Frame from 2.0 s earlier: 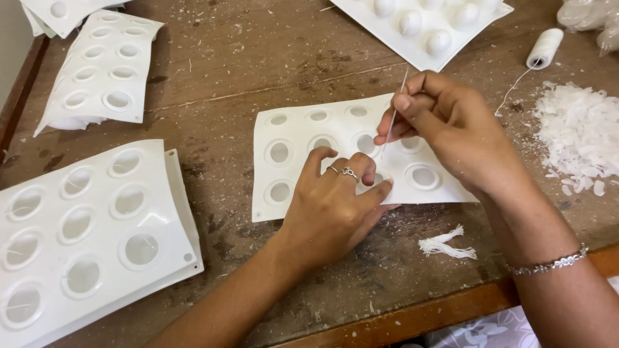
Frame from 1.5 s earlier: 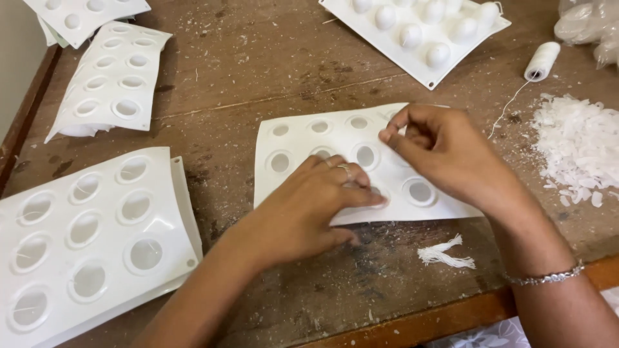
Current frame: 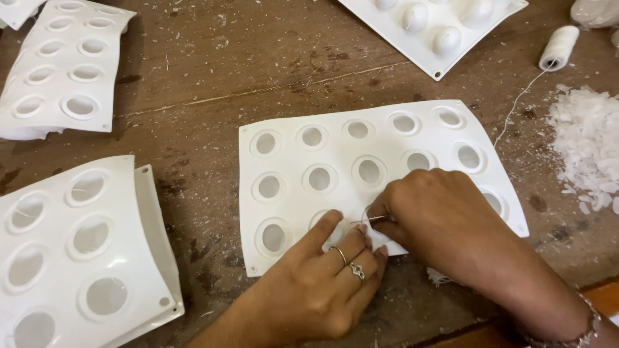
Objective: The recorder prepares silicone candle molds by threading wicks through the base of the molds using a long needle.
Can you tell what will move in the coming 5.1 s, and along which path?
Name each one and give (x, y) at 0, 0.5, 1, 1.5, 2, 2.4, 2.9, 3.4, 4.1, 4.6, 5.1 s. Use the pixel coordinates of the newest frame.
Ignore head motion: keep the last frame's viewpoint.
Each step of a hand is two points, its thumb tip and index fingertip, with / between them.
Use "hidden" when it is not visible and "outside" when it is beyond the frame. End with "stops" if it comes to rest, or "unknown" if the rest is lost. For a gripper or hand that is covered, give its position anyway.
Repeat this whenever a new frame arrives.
white silicone candle mold: (372, 179) (374, 182) (368, 187) (370, 189) (370, 190) (368, 187) (371, 186) (375, 183) (372, 169) (372, 159) (381, 166)
long metal needle: (370, 219) (369, 226) (373, 219) (376, 211) (380, 202) (378, 196) (375, 199) (458, 191) (492, 195) (476, 229) (455, 273)
left hand: (363, 280)/(374, 255) (372, 280)/(378, 269) (375, 273)/(383, 261) (380, 264)/(388, 256) (368, 265)/(390, 256) (369, 261)/(385, 257) (368, 262)/(388, 256) (443, 321)/(437, 302) outside outside (482, 300)/(454, 246)
right hand: (387, 228)/(394, 226) (398, 228)/(401, 227) (382, 250)/(386, 232) (397, 230)/(379, 221) (398, 232)/(379, 221) (402, 232)/(380, 221) (406, 234)/(384, 226) (442, 224)/(426, 190) (467, 244)/(473, 181) (507, 168)/(484, 142) (480, 286)/(455, 229)

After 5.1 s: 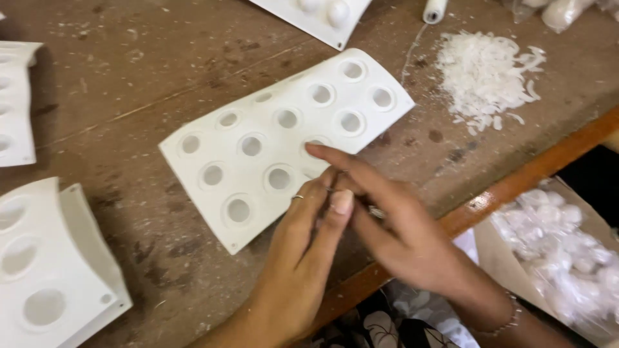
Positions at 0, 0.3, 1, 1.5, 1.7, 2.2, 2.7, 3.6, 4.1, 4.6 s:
long metal needle: (329, 188) (302, 186) (315, 179) hidden hidden hidden hidden (334, 203) (338, 207) hidden
bundle of cut white wicks: (368, 201) (368, 201) (368, 201) (362, 197) (359, 197) (347, 202) (350, 223) (344, 229) (347, 223) (342, 235)
single white wick: hidden hidden hidden hidden hidden hidden hidden (345, 218) (363, 197) (377, 172)
left hand: (339, 197)/(334, 170) (300, 183)/(331, 186) (314, 183)/(343, 193) (321, 195)/(344, 201) (326, 194)/(339, 200) (345, 215)/(340, 192) (334, 220)/(337, 204) (337, 225)/(336, 214) (333, 227)/(334, 223) (344, 233)/(331, 211)
right hand: (352, 193)/(322, 152) (338, 203)/(320, 154) (374, 186)/(368, 176) (381, 185)/(377, 174) (380, 187)/(373, 176) (368, 197)/(359, 186) (381, 206)/(370, 194) (369, 218)/(361, 209) (380, 201)/(376, 195) (396, 177)/(387, 167)

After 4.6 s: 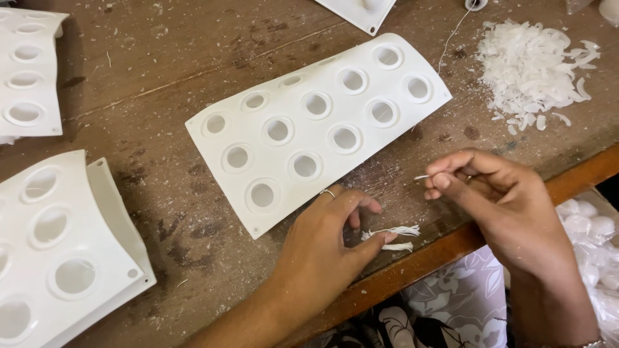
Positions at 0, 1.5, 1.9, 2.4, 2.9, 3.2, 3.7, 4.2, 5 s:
long metal needle: hidden hidden (373, 196) (386, 204) (389, 209) (390, 208) (395, 207) stops
single white wick: (424, 177) (404, 232) (409, 192) (401, 191) (401, 194) (401, 194) (407, 194) (407, 199) (386, 201)
left hand: (386, 240)/(372, 215) (397, 242)/(426, 233) (372, 220)/(385, 194) (378, 227)/(390, 205) (377, 230)/(386, 209) (378, 228)/(386, 206) (377, 232)/(390, 207) (378, 234)/(388, 212) (384, 235)/(388, 213)
right hand: (446, 183)/(435, 172) (426, 179)/(418, 171) (424, 194)/(418, 194) (415, 207)/(418, 185) (417, 208)/(419, 183) (415, 211)/(418, 185) (418, 207)/(422, 187) (416, 211)/(420, 194) (418, 219)/(432, 208)

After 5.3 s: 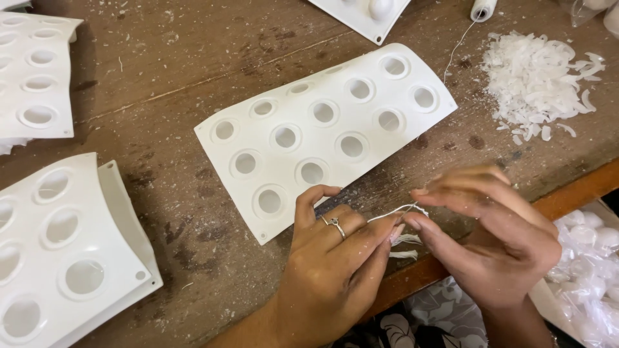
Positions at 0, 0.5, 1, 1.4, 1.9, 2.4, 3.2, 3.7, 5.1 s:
white silicone candle mold: (324, 127) (324, 127) (333, 126) (344, 127) (349, 125) (348, 126) stops
long metal needle: (405, 213) (392, 224) (412, 175) (390, 196) (365, 221) (354, 223) (362, 220) (359, 220) (357, 224)
single white wick: (399, 210) (394, 224) (430, 186) (439, 195) (384, 253) (374, 252) (389, 250) stops
left hand: (387, 241)/(396, 218) (390, 243)/(389, 235) (341, 207)/(308, 168) (320, 171)/(307, 196) (306, 153)/(308, 181) (305, 157)/(310, 188) (309, 156)/(307, 181) (309, 157)/(304, 184) (309, 157)/(309, 181)
right hand: (413, 217)/(433, 189) (415, 231)/(408, 216) (447, 192)/(442, 181) (447, 205)/(444, 187) (390, 268)/(387, 248) (387, 271)/(380, 251) (402, 268)/(395, 249) (398, 266)/(391, 250) (398, 270)/(390, 251)

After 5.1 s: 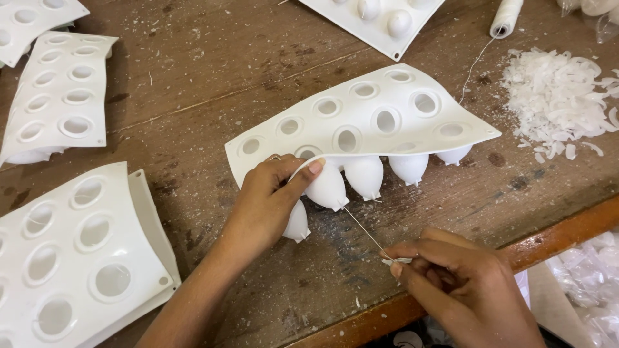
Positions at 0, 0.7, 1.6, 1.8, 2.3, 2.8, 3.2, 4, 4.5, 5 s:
long metal needle: (364, 230) (363, 228) (361, 229) (363, 227) (361, 227) (361, 219) (351, 204) hidden hidden (281, 168)
single white wick: (397, 260) (397, 259) (395, 260) (397, 259) (394, 259) (379, 240) (362, 218) (348, 208) (344, 217) hidden
left hand: (317, 165)/(317, 187) (316, 164)/(319, 186) (316, 165)/(319, 181) (316, 165)/(316, 189) (316, 164)/(318, 182) (325, 172)/(320, 171) (323, 173)/(324, 154) (324, 173)/(324, 164) (312, 160)/(312, 168) (257, 133)/(269, 147)
right hand: (403, 276)/(395, 257) (403, 274)/(393, 253) (401, 273)/(391, 256) (401, 273)/(393, 254) (402, 273)/(390, 251) (393, 257)/(382, 230) (369, 230)/(361, 206) (357, 216)/(354, 203) (382, 206)/(383, 190) (363, 216)/(348, 204)

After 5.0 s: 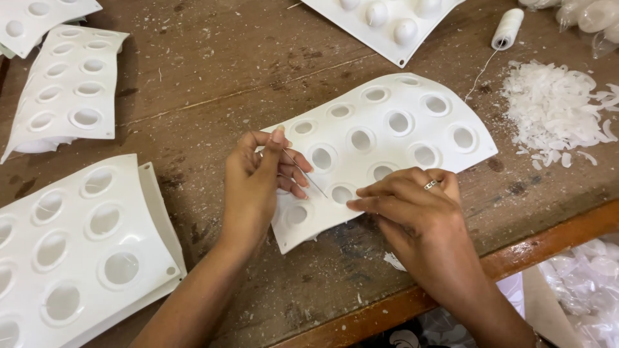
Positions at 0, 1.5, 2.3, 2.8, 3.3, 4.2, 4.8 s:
white silicone candle mold: (366, 147) (350, 146) (356, 158) stops
long metal needle: (298, 168) hidden hidden hidden hidden hidden (312, 202)
left hand: (278, 133)/(287, 147) (339, 242)/(326, 197) (317, 209)/(307, 193) (320, 211)/(308, 195) (318, 212)/(309, 195) (323, 218)/(312, 198) (321, 222)/(322, 202)
right hand: (375, 217)/(361, 206) (344, 213)/(341, 204) (347, 202)/(342, 202) (349, 202)/(336, 200) (352, 200)/(335, 198) (346, 199)/(338, 197) (413, 222)/(403, 211)

